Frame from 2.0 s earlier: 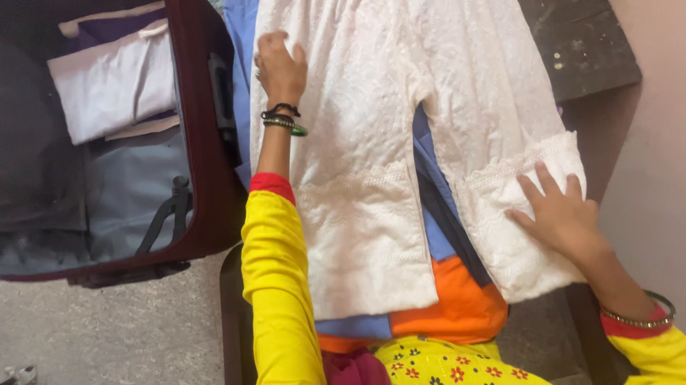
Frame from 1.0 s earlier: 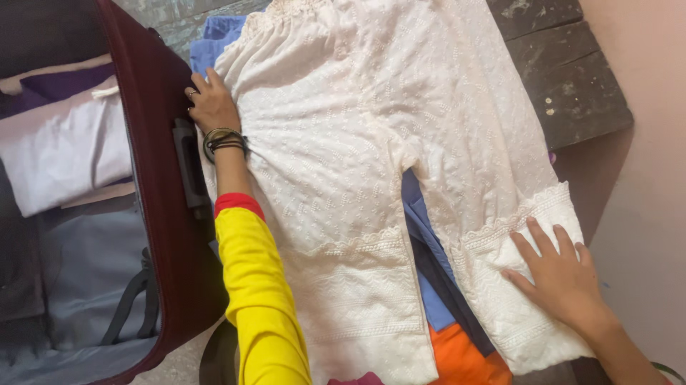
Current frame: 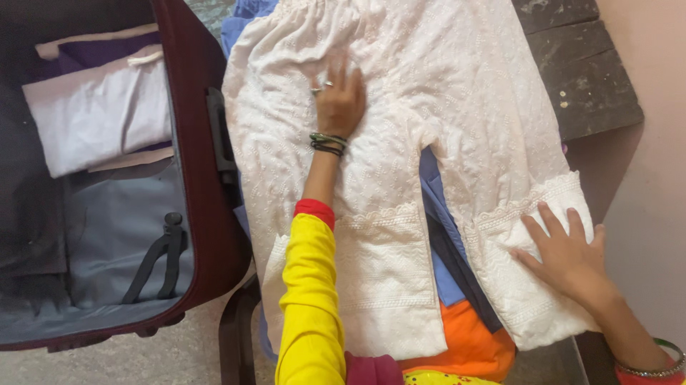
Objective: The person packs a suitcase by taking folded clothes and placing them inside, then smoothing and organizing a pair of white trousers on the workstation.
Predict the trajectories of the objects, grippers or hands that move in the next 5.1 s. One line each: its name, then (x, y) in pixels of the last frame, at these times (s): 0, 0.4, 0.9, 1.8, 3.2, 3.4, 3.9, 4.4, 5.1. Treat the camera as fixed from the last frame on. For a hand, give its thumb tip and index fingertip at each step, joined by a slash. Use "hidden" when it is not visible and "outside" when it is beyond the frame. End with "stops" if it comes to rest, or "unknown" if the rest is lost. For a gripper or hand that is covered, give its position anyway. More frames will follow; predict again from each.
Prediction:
white lace-trimmed trousers: (405, 139) (406, 141) (404, 135) (409, 137) (383, 140) stops
pale lavender drawstring trousers: (102, 112) (102, 112) (102, 112) (102, 112) (102, 112) (102, 112) (102, 112) (106, 108) (58, 119)
left hand: (365, 82)/(355, 65) (370, 82)/(352, 46) (372, 84)/(354, 49) (370, 74)/(318, 47) (232, 54)/(239, 34) (154, 87)/(125, 57) (197, 131)/(163, 95) (181, 107)/(171, 85) (97, 113)/(89, 114)
right hand: (514, 254)/(524, 217) (463, 192)/(460, 147) (423, 76)/(436, 45) (438, 61)/(471, 31) (437, 72)/(462, 29) (438, 71)/(462, 27) (440, 67)/(463, 24) (443, 67)/(465, 26) (452, 66)/(471, 26)

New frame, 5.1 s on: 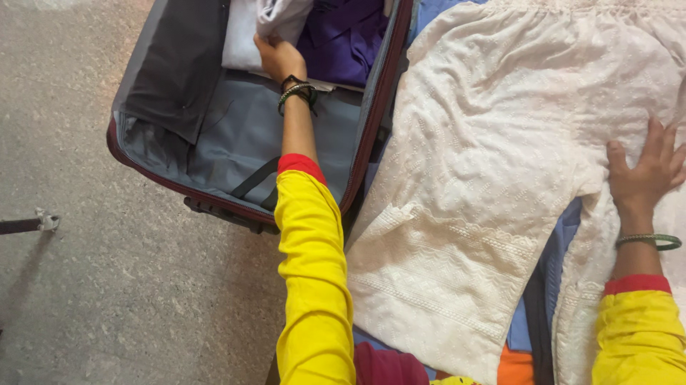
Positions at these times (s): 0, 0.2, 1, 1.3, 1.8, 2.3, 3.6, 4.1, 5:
pale lavender drawstring trousers: (263, 21) (263, 21) outside outside (539, 245) (531, 225) (527, 173) (521, 155) (513, 171)
left hand: (267, 29)/(259, 27) (254, 32)/(241, 29) (450, 69)/(431, 40) (656, 262)/(666, 251) (485, 256)/(502, 195) (440, 235)/(474, 217) (440, 45)/(439, 46) (446, 107)/(439, 85) outside
right hand: (609, 149)/(652, 123) (609, 146)/(653, 121) (614, 141)/(657, 119) (639, 167)/(659, 149) (517, 268)/(533, 212) (533, 276)/(531, 217) (601, 102)/(617, 83) (542, 148)/(544, 132) (551, 151)/(547, 138)

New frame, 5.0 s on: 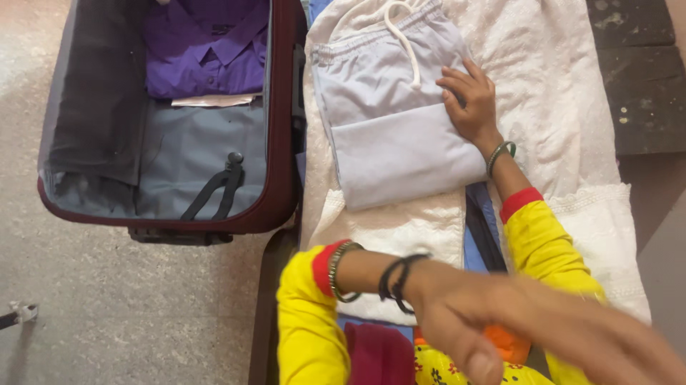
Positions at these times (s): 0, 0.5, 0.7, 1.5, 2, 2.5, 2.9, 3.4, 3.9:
pale lavender drawstring trousers: (394, 112) (398, 106) (401, 102) (419, 152) (413, 189) (411, 184) (402, 169) (400, 175) (404, 182)
left hand: (486, 353)/(627, 380) outside outside (323, 221)/(345, 214) (365, 253)/(360, 218) (346, 255)/(332, 247) (352, 252)/(341, 240) (354, 245)/(345, 239) (355, 242)/(349, 237)
right hand: (446, 94)/(439, 84) (444, 89)/(440, 77) (432, 98)/(434, 81) (443, 206)/(440, 202) (440, 295)/(420, 278) (415, 300)/(400, 283) (396, 214)/(396, 189) (400, 213)/(404, 199) (399, 213)/(412, 202)

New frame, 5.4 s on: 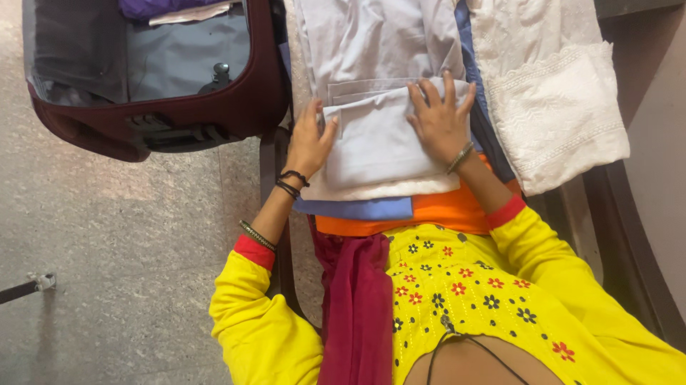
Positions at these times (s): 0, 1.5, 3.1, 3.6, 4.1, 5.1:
pale lavender drawstring trousers: (386, 75) (394, 109) (376, 69) (381, 52) (386, 71) (394, 78)
left hand: (334, 119)/(319, 100) (328, 11)/outside outside (383, 114)/(373, 68) (381, 153)/(369, 109) (345, 106)/(329, 78)
right hand: (408, 117)/(412, 88) outside unknown

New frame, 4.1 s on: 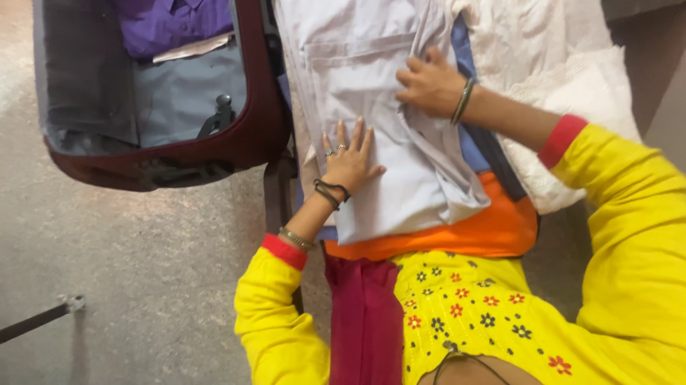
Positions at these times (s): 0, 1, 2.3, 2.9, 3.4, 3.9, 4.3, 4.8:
pale lavender drawstring trousers: (381, 91) (389, 97) (387, 98) (390, 97) (391, 97) (388, 117) (390, 135) (389, 117)
left hand: (383, 170)/(368, 128) (343, 129)/(324, 104) (344, 126)/(327, 103) (348, 127)/(321, 100) (361, 129)/(352, 108) (418, 269)/(434, 269) (372, 293)/(392, 286) (325, 143)/(297, 118)
right hand: (413, 98)/(399, 97) (455, 156)/(442, 124) (459, 141)/(459, 98) (460, 141)/(459, 98) (457, 133)/(457, 96) (458, 222)/(429, 192) (474, 312)/(456, 298) (417, 281)/(397, 269)

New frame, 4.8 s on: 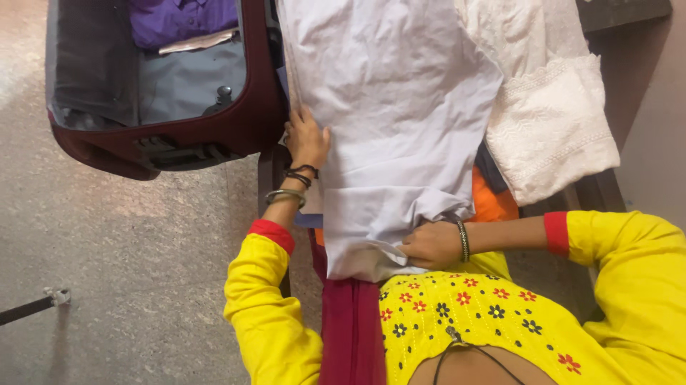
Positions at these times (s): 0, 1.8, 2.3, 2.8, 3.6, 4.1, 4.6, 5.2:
pale lavender drawstring trousers: (391, 107) (388, 99) (397, 67) (433, 79) (440, 94) (455, 101) (443, 106) (433, 101)
left hand: (329, 132)/(305, 106) (396, 160)/(362, 114) (430, 188)/(443, 137) (525, 217)/(548, 162) (405, 187)/(421, 176) (339, 199)/(332, 200) (359, 218)/(359, 164) (314, 254)/(316, 248)
right hand: (410, 264)/(392, 253) (344, 2)/outside unknown

